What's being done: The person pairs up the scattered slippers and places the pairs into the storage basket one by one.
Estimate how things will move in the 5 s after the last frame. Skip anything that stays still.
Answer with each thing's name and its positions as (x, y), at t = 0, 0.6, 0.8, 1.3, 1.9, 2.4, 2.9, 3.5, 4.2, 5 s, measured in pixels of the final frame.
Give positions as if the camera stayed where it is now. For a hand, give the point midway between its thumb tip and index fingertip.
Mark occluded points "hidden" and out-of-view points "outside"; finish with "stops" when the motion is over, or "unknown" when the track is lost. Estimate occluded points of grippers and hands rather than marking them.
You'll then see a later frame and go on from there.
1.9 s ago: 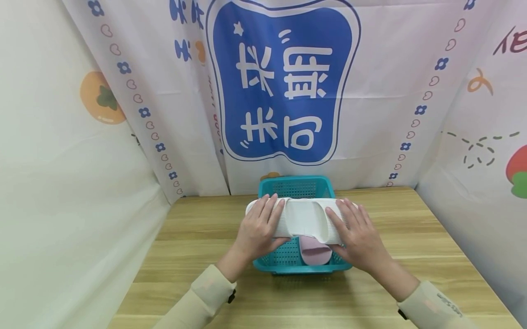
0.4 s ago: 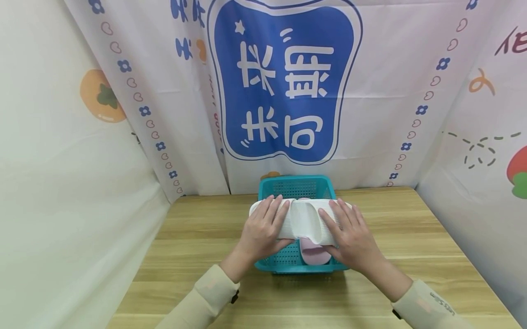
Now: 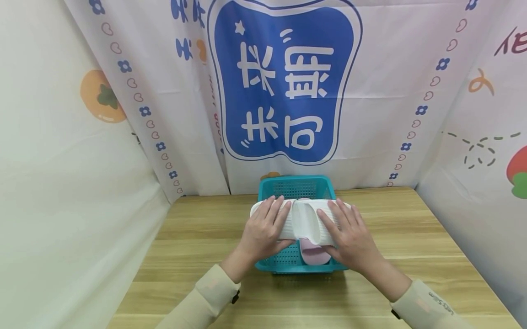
right hand: (312, 229) (306, 230) (305, 230) (307, 231) (306, 230) (307, 236) (313, 245) stops

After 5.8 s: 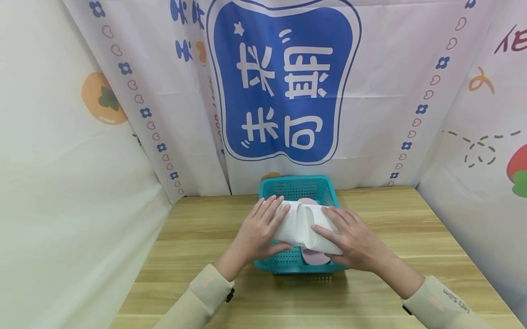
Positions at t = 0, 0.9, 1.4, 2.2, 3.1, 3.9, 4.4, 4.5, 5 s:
pair of white slippers: (304, 225) (312, 218) (311, 217) (309, 215) (307, 209) (303, 209) (297, 210) (296, 210) (293, 213)
left hand: (283, 228) (262, 230) (258, 240) (256, 243) unknown
right hand: (310, 241) (321, 234) (320, 234) (317, 231) (307, 222) (295, 215) (288, 213) (286, 213) (280, 211)

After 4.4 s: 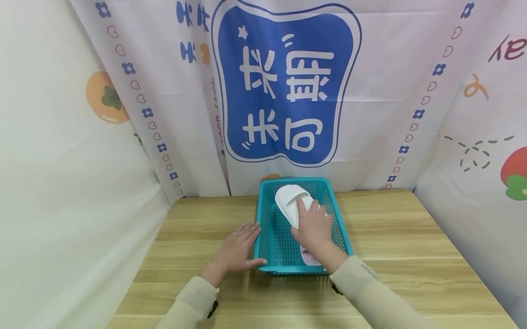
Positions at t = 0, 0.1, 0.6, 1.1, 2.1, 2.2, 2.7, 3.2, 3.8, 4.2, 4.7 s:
pair of white slippers: (297, 210) (297, 211) (293, 214) (289, 217) (286, 221) (286, 221) (284, 224) stops
right hand: (288, 213) (287, 213) (281, 211) (276, 212) (272, 214) (271, 214) (270, 215) stops

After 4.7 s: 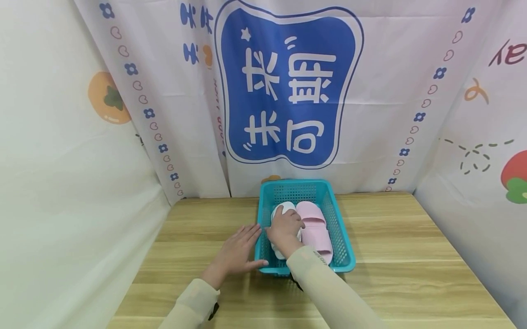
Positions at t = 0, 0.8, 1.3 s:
right hand: (267, 217) (269, 210) (271, 207)

